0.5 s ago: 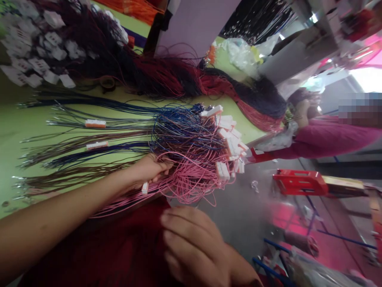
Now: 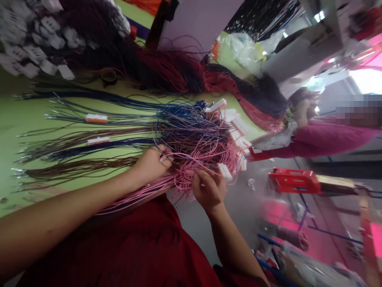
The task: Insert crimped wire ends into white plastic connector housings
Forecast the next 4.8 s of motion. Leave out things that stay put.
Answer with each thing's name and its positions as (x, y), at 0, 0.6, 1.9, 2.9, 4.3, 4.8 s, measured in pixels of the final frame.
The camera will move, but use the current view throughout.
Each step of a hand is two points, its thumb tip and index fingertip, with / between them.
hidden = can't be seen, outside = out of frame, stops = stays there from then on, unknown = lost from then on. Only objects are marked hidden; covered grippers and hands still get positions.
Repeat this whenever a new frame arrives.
right hand: (197, 174)/(194, 173) (177, 199)/(172, 189) (205, 193)/(206, 188) (173, 181)/(166, 183) (151, 175)/(142, 170) (136, 184)/(132, 185)

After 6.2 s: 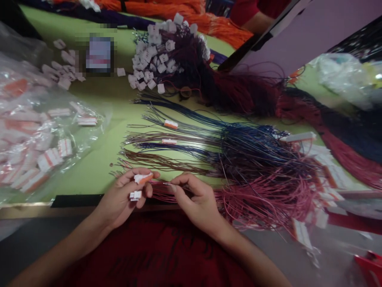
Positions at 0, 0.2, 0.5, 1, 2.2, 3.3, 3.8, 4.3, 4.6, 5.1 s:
white and orange connector housing: (143, 178) (151, 187) (151, 184) (151, 182) (146, 188) (145, 180) (150, 174) (155, 177) (155, 179) (157, 180)
white and orange connector housing: (135, 195) (139, 195) (142, 199) (138, 196) (133, 191) (132, 184) (138, 174) (142, 177) (142, 179) (143, 180)
pink crimped wire: (167, 184) (167, 186) (165, 191) (162, 194) (154, 199) hidden (166, 192) (171, 200) stops
left hand: (147, 180)/(149, 174) (149, 180)/(155, 178) (152, 187)/(152, 174) (144, 178)/(153, 168) (145, 190)/(140, 180) (145, 183)/(145, 176) (152, 173)/(150, 164) (154, 176)/(154, 166) (154, 178)/(155, 168) (156, 180)/(158, 170)
right hand: (174, 185)/(172, 187) (171, 187)/(170, 190) (170, 191)/(167, 193) (166, 195)/(162, 198) (158, 198)/(154, 205) (150, 189)/(147, 193) (169, 174)/(166, 175) (171, 173)/(168, 177) (171, 176)/(170, 182) (169, 175)/(168, 183)

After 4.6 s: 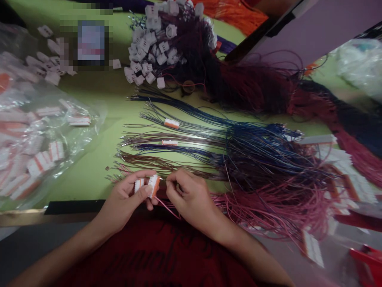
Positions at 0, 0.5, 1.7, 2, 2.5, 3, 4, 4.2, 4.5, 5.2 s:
white and orange connector housing: (153, 186) (155, 186) (156, 183) (166, 179) (156, 174) (155, 172) (157, 175) (158, 175) (161, 175) (156, 171)
white and orange connector housing: (139, 186) (140, 186) (142, 183) (154, 175) (143, 174) (143, 173) (144, 175) (145, 177) (146, 177) (142, 172)
pink crimped wire: (171, 210) (171, 211) (173, 210) (178, 209) (174, 202) (174, 200) (175, 203) (176, 204) (177, 204) (175, 200)
left hand: (152, 185)/(153, 174) (154, 186)/(156, 175) (155, 180)/(155, 168) (166, 175)/(160, 157) (158, 172)/(157, 161) (158, 171)/(157, 161) (158, 173)/(159, 165) (159, 174)/(160, 166) (162, 174)/(163, 166) (158, 170)/(157, 161)
right hand: (170, 183)/(169, 189) (168, 182)/(167, 190) (192, 158)/(189, 163) (198, 164)/(195, 169) (173, 172)/(169, 176) (173, 169)/(170, 175) (171, 170)/(169, 180) (172, 171)/(170, 181) (171, 170)/(169, 178) (176, 161)/(173, 168)

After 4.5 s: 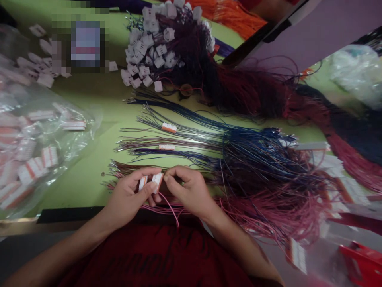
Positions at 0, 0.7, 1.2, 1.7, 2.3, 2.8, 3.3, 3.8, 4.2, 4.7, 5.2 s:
white and orange connector housing: (157, 182) (152, 178) (162, 172) (160, 172) (157, 161) (156, 161) (158, 163) (158, 163) (158, 164) (154, 157) (155, 159)
white and orange connector housing: (143, 183) (138, 179) (149, 169) (149, 169) (145, 160) (144, 160) (147, 163) (146, 162) (146, 162) (142, 155) (143, 158)
white and orange connector housing: (169, 128) (169, 128) (169, 128) (169, 128) (169, 128) (169, 128) (169, 128) (169, 128) (169, 128) (169, 128) (177, 120)
pink crimped wire: (173, 212) (171, 208) (172, 203) (172, 201) (168, 182) (173, 190) (174, 195) (175, 190) (177, 195) (174, 185) (171, 181)
left hand: (158, 181)/(159, 172) (154, 177)/(154, 167) (166, 171)/(166, 160) (164, 168)/(163, 155) (160, 158)/(161, 152) (160, 158)/(159, 152) (159, 161)/(161, 153) (161, 162)/(159, 154) (161, 163)/(159, 154) (157, 155)/(156, 149) (158, 155)/(158, 150)
right hand: (168, 176)/(166, 185) (173, 168)/(169, 175) (174, 156)/(170, 158) (192, 149)/(188, 152) (176, 163)/(169, 163) (177, 164)/(170, 165) (177, 162)/(172, 169) (172, 162)/(170, 173) (169, 159)/(165, 167) (190, 135)/(186, 138) (182, 123)/(180, 123)

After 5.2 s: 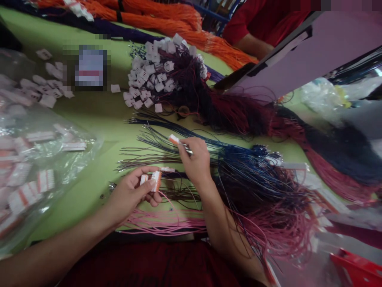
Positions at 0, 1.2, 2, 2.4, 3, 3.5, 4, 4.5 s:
white and orange connector housing: (156, 181) (153, 174) (157, 179) (156, 179) (154, 177) (155, 177) (149, 172) (152, 177)
white and orange connector housing: (144, 180) (142, 176) (145, 179) (144, 181) (142, 179) (142, 179) (137, 174) (141, 177)
white and orange connector housing: (175, 141) hidden (146, 208) (146, 206) stops
pink crimped wire: (171, 204) hidden (169, 207) (168, 203) (166, 200) (165, 197) (168, 195) (171, 203)
left hand: (159, 178)/(157, 170) (158, 176)/(154, 164) (160, 180)/(158, 168) (160, 182)/(158, 170) (159, 179)/(156, 169) (159, 179)/(156, 169) (155, 174)/(150, 164) (156, 176)/(153, 167)
right hand: (181, 144)/(178, 144) (166, 190)/(161, 197) (170, 181)/(168, 189) (166, 181)/(166, 191) (162, 178)/(159, 186) (165, 180)/(163, 187) (182, 155)/(177, 160) (194, 135)/(191, 134)

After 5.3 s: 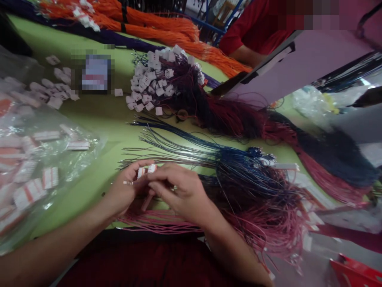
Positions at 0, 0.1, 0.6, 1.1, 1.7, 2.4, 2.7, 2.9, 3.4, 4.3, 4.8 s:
white and orange connector housing: (152, 169) (152, 171) (154, 173) (155, 176) (157, 178) (154, 173) (259, 202) (339, 225) outside hidden hidden
white and orange connector housing: (141, 172) (142, 173) (143, 173) (145, 175) (145, 177) (142, 174) (146, 187) hidden hidden hidden hidden
pink crimped wire: (170, 199) (169, 199) (168, 198) (171, 203) (164, 197) (161, 189) hidden hidden hidden hidden hidden
bunch of wired connector harnesses: (261, 201) (261, 201) (261, 201) (261, 201) (261, 201) (261, 201) (261, 201) (261, 201) (263, 214) (254, 216) (257, 214)
left hand: (157, 172)/(153, 162) (157, 172)/(153, 163) (157, 174)/(154, 164) (159, 175)/(156, 166) (161, 177)/(158, 170) (157, 176)/(155, 165) (158, 186)/(162, 178) (157, 199)/(165, 196) (239, 270)/(240, 268) (313, 233)/(327, 226) (284, 233)/(293, 237)
right hand: (160, 177)/(153, 183) (164, 182)/(158, 185) (173, 179)/(169, 183) (172, 180)/(170, 188) (165, 182)/(166, 191) (162, 188)/(166, 177) unknown

